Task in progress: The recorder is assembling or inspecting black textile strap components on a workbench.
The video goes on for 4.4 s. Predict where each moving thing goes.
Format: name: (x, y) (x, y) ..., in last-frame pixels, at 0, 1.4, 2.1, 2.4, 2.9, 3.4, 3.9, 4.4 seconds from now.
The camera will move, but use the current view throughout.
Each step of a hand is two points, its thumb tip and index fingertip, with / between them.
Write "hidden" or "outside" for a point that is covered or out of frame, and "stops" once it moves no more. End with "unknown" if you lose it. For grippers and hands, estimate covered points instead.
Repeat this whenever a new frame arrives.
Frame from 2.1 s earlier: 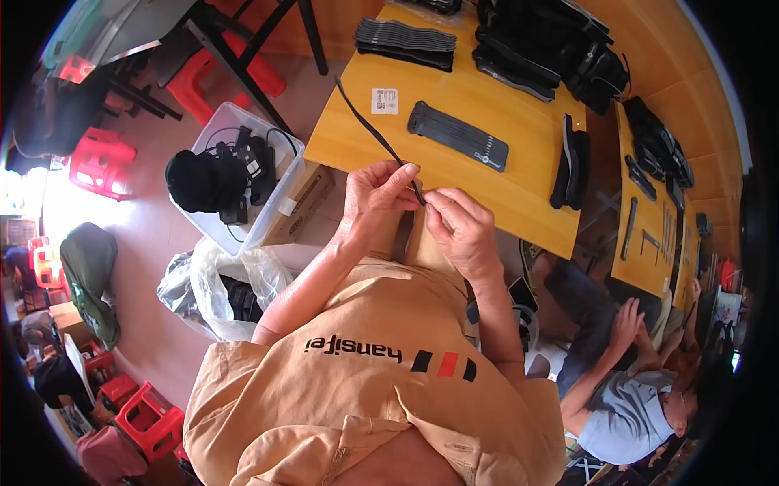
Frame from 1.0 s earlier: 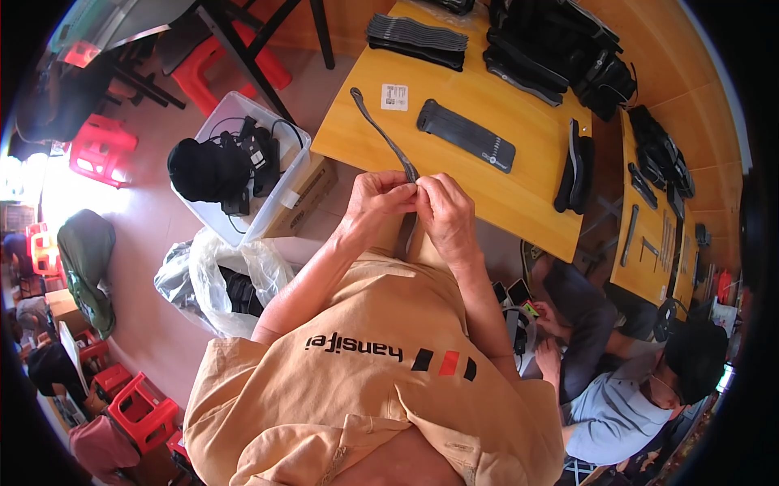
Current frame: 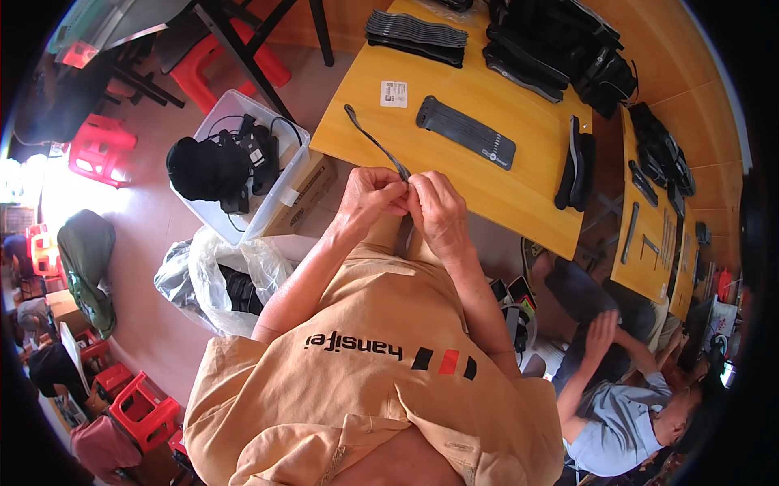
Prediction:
gray hook-and-loop strap with logo: (382, 148) (405, 143) (405, 169) (452, 188) (526, 221) (512, 241) (506, 234) (491, 222)
gray hook-and-loop strap with logo: (382, 148) (405, 143) (404, 164) (393, 192) (186, 164) (310, 93) (354, 117) (351, 114)
left hand: (405, 183)/(408, 190) (407, 180)/(395, 188) (404, 196)/(392, 215) (372, 185)/(360, 201) (159, 167)/(158, 189) (293, 106)/(297, 122) (347, 162)/(357, 174) (387, 185)/(394, 214)
right hand: (415, 188)/(415, 180) (416, 180)/(413, 183) (410, 203)/(419, 220) (473, 181)/(475, 197) (577, 209)/(577, 229) (560, 226)/(561, 247) (544, 230)/(547, 249) (512, 229)/(509, 216)

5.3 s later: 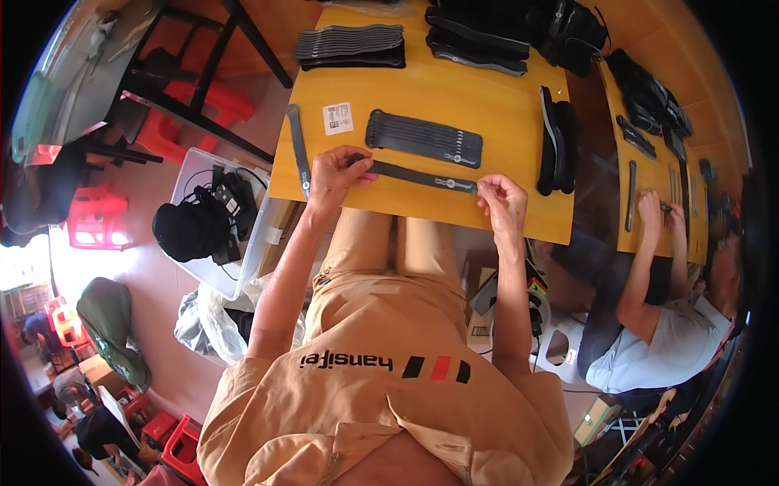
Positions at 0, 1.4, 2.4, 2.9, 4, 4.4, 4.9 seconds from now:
gray hook-and-loop strap with logo: (416, 176) (420, 162) (420, 158) stops
left hand: (370, 161)/(371, 157) (373, 152)/(371, 150) (373, 147)/(366, 145) (372, 146)/(365, 145) stops
right hand: (479, 183)/(479, 183) (470, 175)/(472, 175) (472, 168)/(476, 168) stops

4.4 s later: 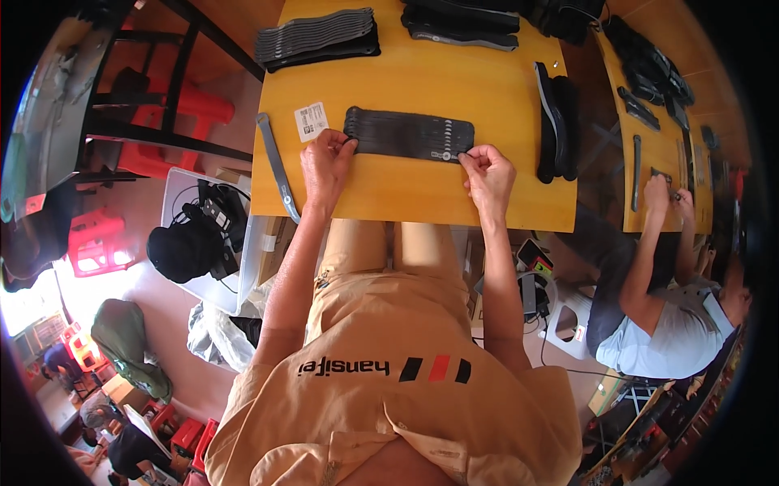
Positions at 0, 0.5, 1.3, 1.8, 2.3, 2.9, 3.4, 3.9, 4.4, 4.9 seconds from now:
gray hook-and-loop strap with logo: (276, 166) (276, 166) (276, 166) (276, 166) (278, 157) (335, 224) (401, 175) (410, 162) stops
left hand: (353, 141)/(343, 142) (353, 139)/(342, 140) (370, 135)/(347, 112) (346, 130)/(312, 99) (270, 121)/(261, 115) (302, 197)/(299, 189) (345, 161)/(347, 161) (350, 148)/(348, 149) stops
right hand: (462, 155)/(467, 159) (465, 150)/(472, 153) (470, 147)/(477, 137) (458, 141)/(479, 119) (477, 139)/(474, 130) (383, 229)/(379, 229) (462, 177)/(463, 177) (470, 162)/(471, 161) stops

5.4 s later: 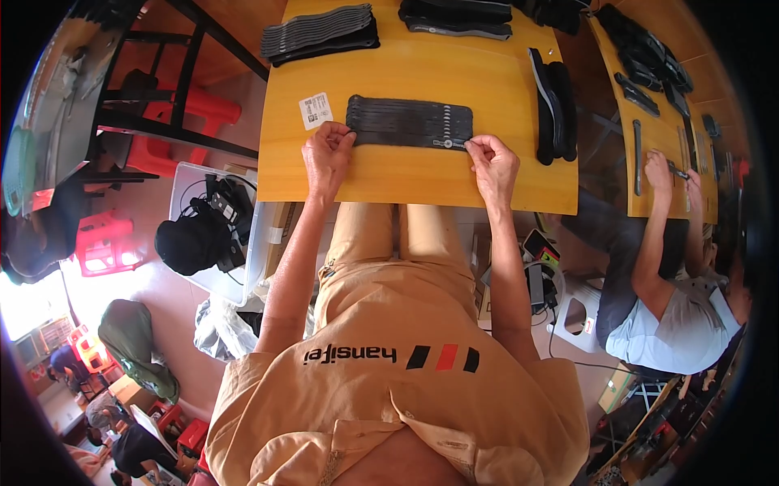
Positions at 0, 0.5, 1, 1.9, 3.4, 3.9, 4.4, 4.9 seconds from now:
left hand: (352, 135)/(347, 134) (352, 134)/(347, 134) (350, 134)/(346, 134) (350, 133)/(345, 133) (351, 131)/(344, 134) (340, 126)/(335, 126) (408, 131)/(390, 90) (351, 97)/(331, 81)
right hand: (468, 142)/(472, 143) (468, 143)/(472, 143) (467, 143)/(471, 144) (467, 143)/(472, 145) (467, 141)/(473, 144) (473, 141)/(476, 144) (425, 125)/(441, 96) (462, 114)/(475, 97)

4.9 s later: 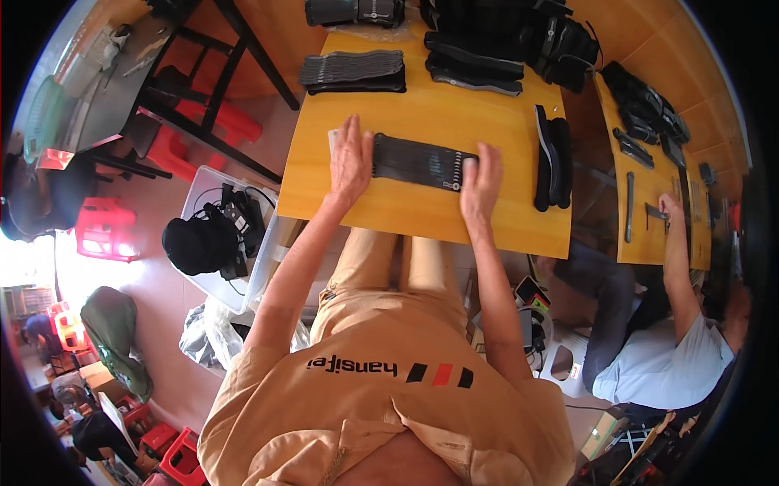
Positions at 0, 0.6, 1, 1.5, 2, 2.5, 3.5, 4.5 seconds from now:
sheet of overlapping gray straps: (421, 163) (431, 164) (431, 166) (437, 190) (389, 210) (394, 244) (401, 200) (345, 144)
left hand: (374, 134)/(357, 116) (387, 128)/(369, 145) (387, 130)/(375, 142) (440, 173)/(420, 182) (326, 166)/(307, 189) (322, 200)/(338, 209) (348, 265)/(384, 215) (330, 134)/(336, 125)
right hand: (469, 160)/(482, 146) (500, 163)/(492, 158) (502, 165)/(495, 157) (519, 170)/(512, 158) (513, 168)/(473, 157) (491, 194)/(473, 212) (510, 189)/(483, 188) (414, 195)/(420, 157)

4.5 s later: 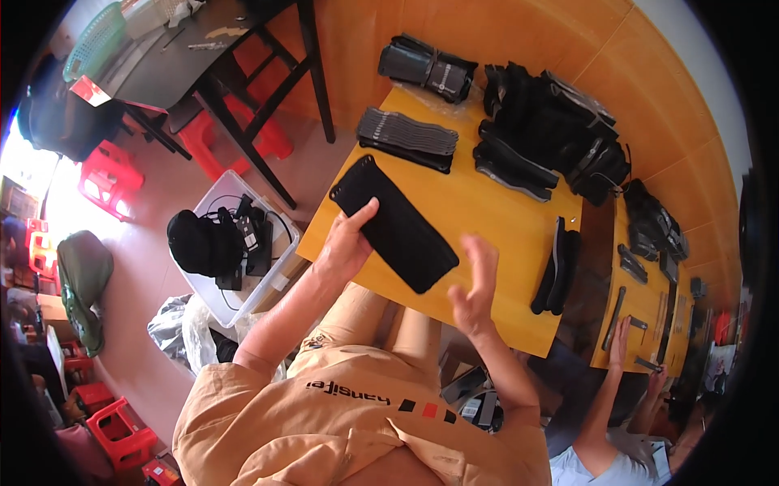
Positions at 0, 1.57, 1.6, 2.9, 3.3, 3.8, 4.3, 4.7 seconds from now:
sheet of overlapping gray straps: (394, 224) (404, 138) stops
bundle of black straps: (556, 269) (556, 269) (556, 269) (556, 269) (529, 263) (542, 273) (504, 274) (501, 280)
black strap with looped end: hidden hidden hidden hidden hidden (522, 259) (480, 256) (475, 265)
left hand: (376, 201)/(382, 192) (368, 123)/(356, 113) (369, 122)/(356, 110) (438, 148)/(439, 116) (536, 255)/(512, 252) (523, 261)/(525, 263) (486, 268)/(482, 252) (480, 275)/(471, 258)
right hand: (440, 286)/(452, 251) (442, 142)/(449, 134) (442, 141)/(450, 133) (573, 271)/(580, 271) (531, 269)/(549, 260) (527, 283)/(536, 263) (484, 304)/(500, 266) (483, 308)/(489, 275)

